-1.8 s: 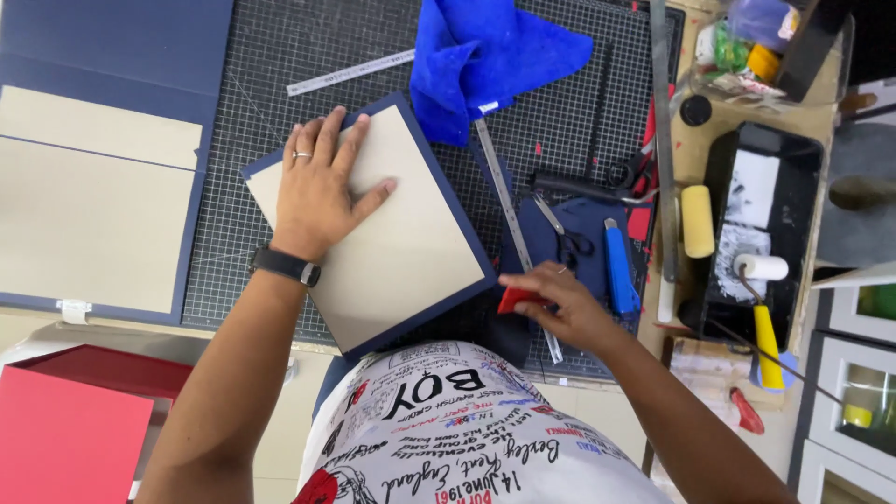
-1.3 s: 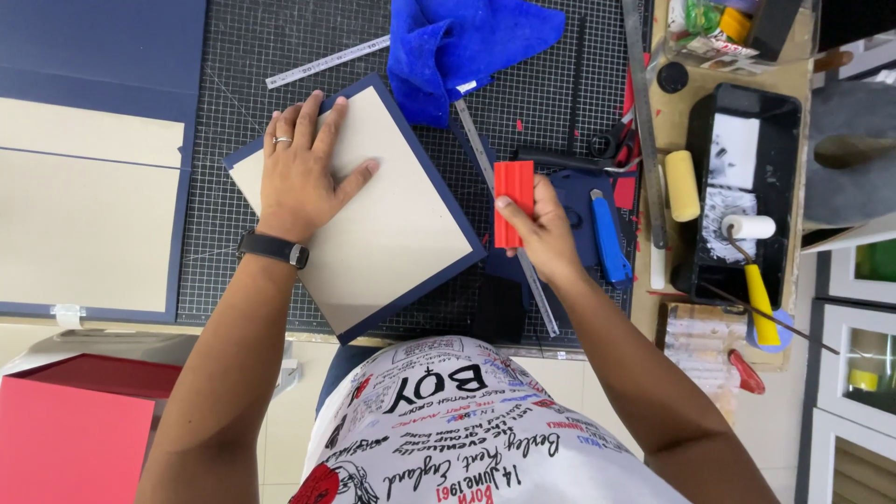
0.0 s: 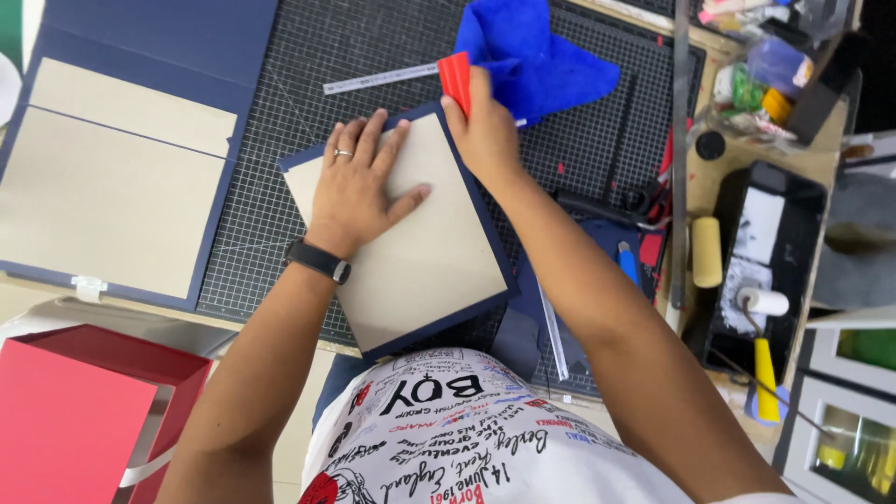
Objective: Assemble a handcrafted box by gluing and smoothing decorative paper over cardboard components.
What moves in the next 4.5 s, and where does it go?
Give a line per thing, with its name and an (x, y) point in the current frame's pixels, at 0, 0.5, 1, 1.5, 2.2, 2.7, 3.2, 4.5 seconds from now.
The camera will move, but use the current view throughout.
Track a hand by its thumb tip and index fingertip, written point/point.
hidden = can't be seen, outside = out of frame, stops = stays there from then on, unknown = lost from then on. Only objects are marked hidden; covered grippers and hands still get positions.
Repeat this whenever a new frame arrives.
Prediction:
navy paper-covered cardboard box tray: (400, 231) (401, 237) (402, 238) (400, 237) (399, 229) (385, 223) stops
red plastic squeegee: (455, 84) (503, 160) (494, 154) (472, 84) (452, 62) (538, 178) (533, 235) (534, 235)
left hand: (428, 189)/(404, 122) (429, 198)/(409, 125) (430, 198)/(410, 127) (429, 196)/(407, 129) (410, 343)/(422, 244) (239, 238)/(222, 164) (419, 151)/(390, 114) (421, 151)/(395, 124)
right hand: (451, 97)/(471, 74) (488, 149)/(500, 147) (482, 148)/(500, 137) (459, 83)/(475, 78) (440, 65)/(439, 53) (529, 178)/(523, 174) (524, 226)/(520, 237) (526, 225)/(525, 233)

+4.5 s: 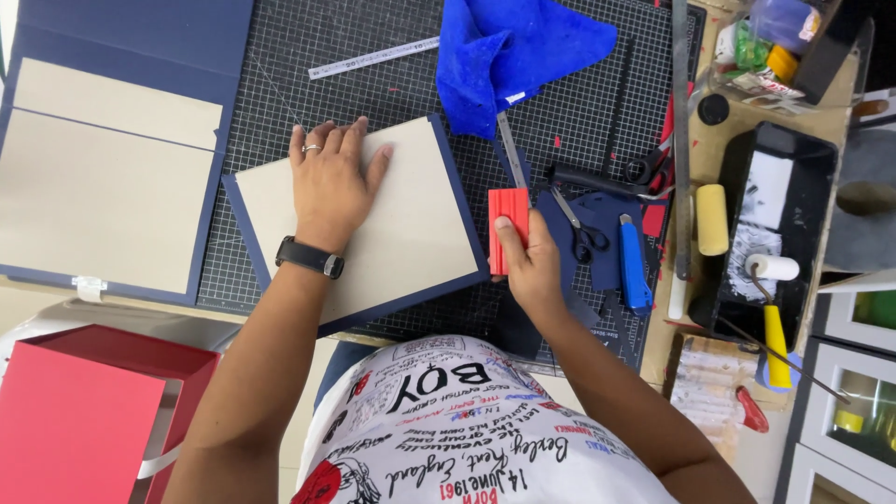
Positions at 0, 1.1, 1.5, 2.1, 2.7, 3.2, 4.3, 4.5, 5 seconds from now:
navy paper-covered cardboard box tray: (360, 221) (356, 224) (351, 236) (354, 219) (362, 183) (360, 180) (354, 183) (356, 184) (359, 194)
red plastic squeegee: (508, 230) (489, 179) (450, 77) (453, 114) (520, 208) (510, 210) (488, 180) (471, 110) (418, 16)
left hand: (390, 151)/(363, 124) (388, 153)/(363, 130) (381, 160)/(359, 136) (303, 313)/(303, 217) (331, 129)/(304, 91) (354, 107)/(318, 66) (351, 110)/(315, 67) (352, 112)/(314, 68) (353, 119)/(317, 76)
right hand: (499, 220)/(500, 228) (478, 171)/(485, 179) (442, 70)/(452, 81) (449, 114)/(446, 112) (504, 211)/(509, 202) (495, 208)/(506, 212) (473, 181)/(493, 191) (454, 111)/(471, 118) (404, 14)/(425, 23)

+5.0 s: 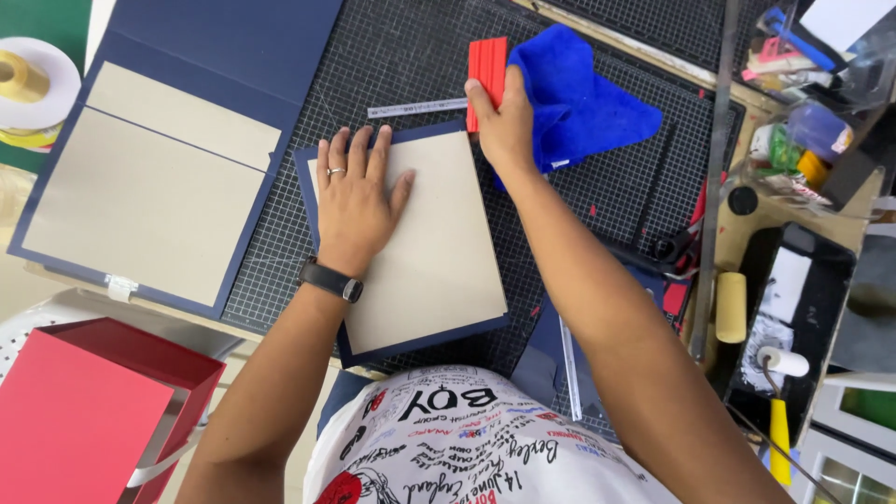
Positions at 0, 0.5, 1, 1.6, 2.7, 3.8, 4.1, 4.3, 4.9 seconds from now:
navy paper-covered cardboard box tray: (405, 241) (407, 238) (407, 238) (408, 239) (392, 260) (382, 258) (379, 251) stops
red plastic squeegee: (486, 83) (488, 80) (488, 74) (476, 91) (549, 217) (496, 370) (556, 317) (533, 295) (523, 290)
left hand: (412, 171)/(385, 126) (414, 170)/(387, 126) (415, 173)/(389, 129) (417, 173)/(391, 129) (256, 290)/(238, 208) (444, 191)/(432, 150) stops
right hand: (474, 79)/(491, 89) (473, 80)/(491, 92) (473, 78)/(493, 88) (480, 101)/(484, 88) (544, 216)/(534, 206) (523, 374)/(500, 358) (540, 333)/(551, 311) (525, 304)/(531, 288) (515, 298)/(523, 286)

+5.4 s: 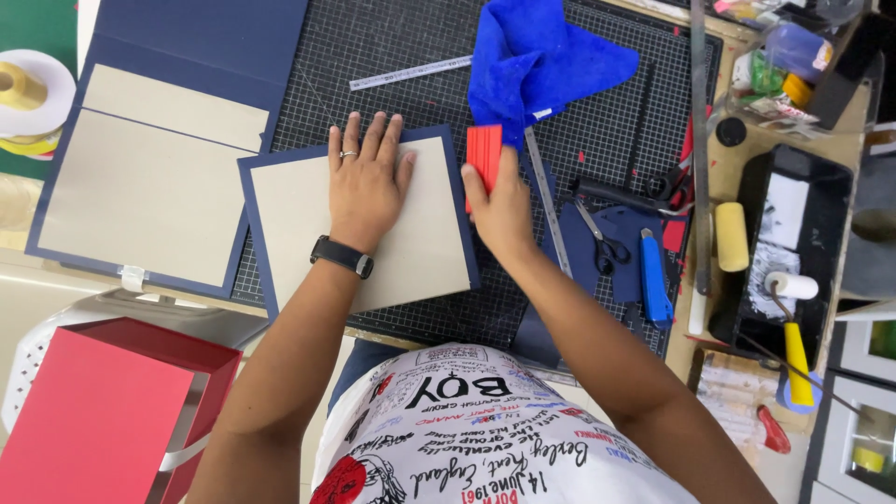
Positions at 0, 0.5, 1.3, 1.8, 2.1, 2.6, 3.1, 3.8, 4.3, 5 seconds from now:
navy paper-covered cardboard box tray: (361, 221) (361, 227) (369, 231) (382, 205) (455, 247) (479, 255) (429, 232) (429, 219) (423, 182) (422, 183)
red plastic squeegee: (483, 165) (472, 75) (556, 209) (592, 227) stops
black-handled scissors: (602, 242) (602, 242) (602, 242) (602, 242) (602, 242) (602, 242) (602, 242) (650, 252) (586, 257) (573, 257)
left hand: (413, 156)/(398, 119) (410, 159)/(394, 122) (270, 200)/(236, 169) (179, 273)/(195, 207) (210, 276)/(250, 201) (443, 206)/(421, 149) (561, 205)/(561, 158) (560, 233)/(583, 168) (558, 250)/(588, 177) (557, 250)/(585, 192)
right hand: (467, 167)/(489, 156) (458, 80)/(482, 67) (563, 208)/(575, 179) (523, 196)/(520, 181) (598, 241)/(589, 237) (575, 273)/(589, 265) (618, 285)/(627, 279) (650, 275)/(668, 263) (602, 291)/(614, 281) (576, 288)/(587, 288)

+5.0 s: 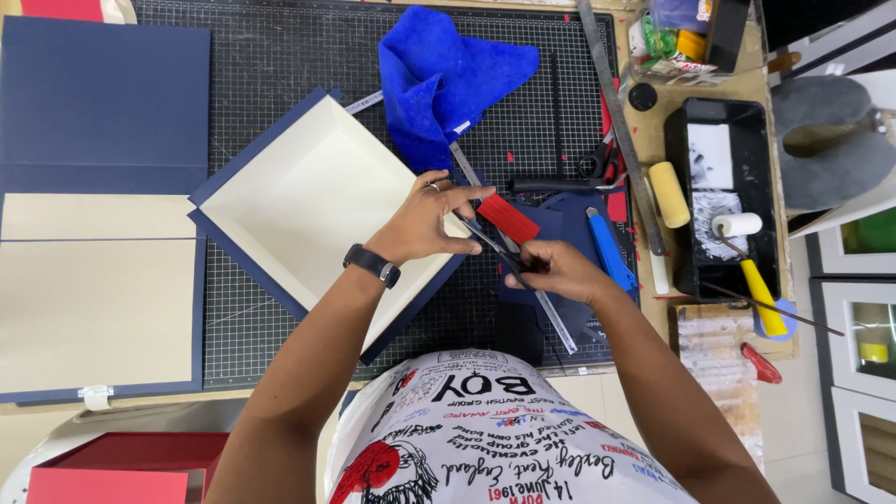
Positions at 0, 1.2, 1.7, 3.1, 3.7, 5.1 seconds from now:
navy paper-covered cardboard box tray: (333, 224) (352, 218) (347, 226) (392, 235) (394, 236) (324, 234)
black-handled scissors: (504, 252) (495, 265) (484, 260) (406, 131) (403, 134) (445, 264)
left hand: (480, 252)/(491, 191) (478, 250)/(508, 184) (475, 258)/(503, 196) (366, 113)/(365, 60) (367, 115)/(361, 60) (427, 239)/(427, 193)
right hand: (513, 282)/(524, 278) (483, 292)/(502, 283) (468, 281)/(489, 275) (406, 161)/(439, 165) (413, 157)/(433, 163) (432, 286)/(438, 290)

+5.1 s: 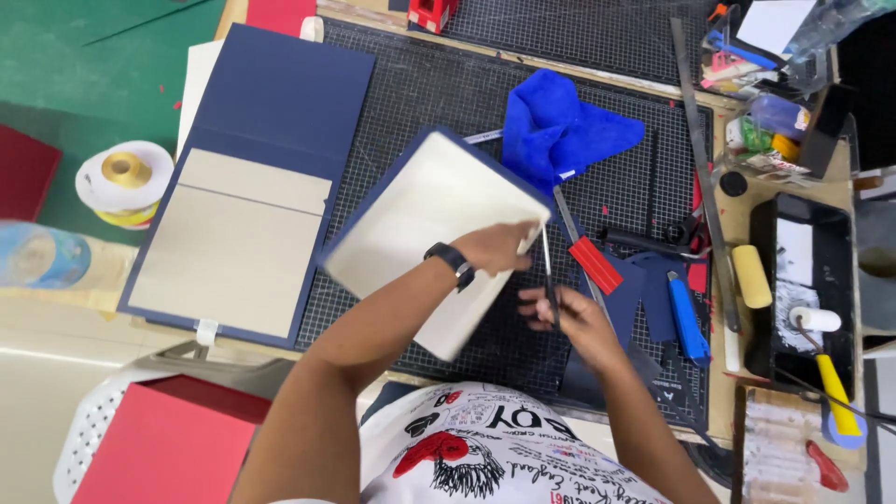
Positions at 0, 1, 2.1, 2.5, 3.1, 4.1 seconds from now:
navy paper-covered cardboard box tray: (437, 241) (395, 224) (408, 237) (407, 238) (408, 240) (427, 266)
black-handled scissors: (550, 284) (554, 307) (511, 297) (513, 294) (514, 291) (595, 299)
left hand: (528, 263)/(530, 225) (483, 288)/(483, 283) (487, 291)/(494, 294) (487, 289)/(495, 289) (494, 293)/(499, 290) (528, 333)/(527, 313)
right hand: (536, 300)/(536, 307) (535, 334)/(557, 339) (502, 318)/(529, 304) (508, 316)/(534, 300) (509, 312)/(540, 301) (590, 327)/(600, 323)

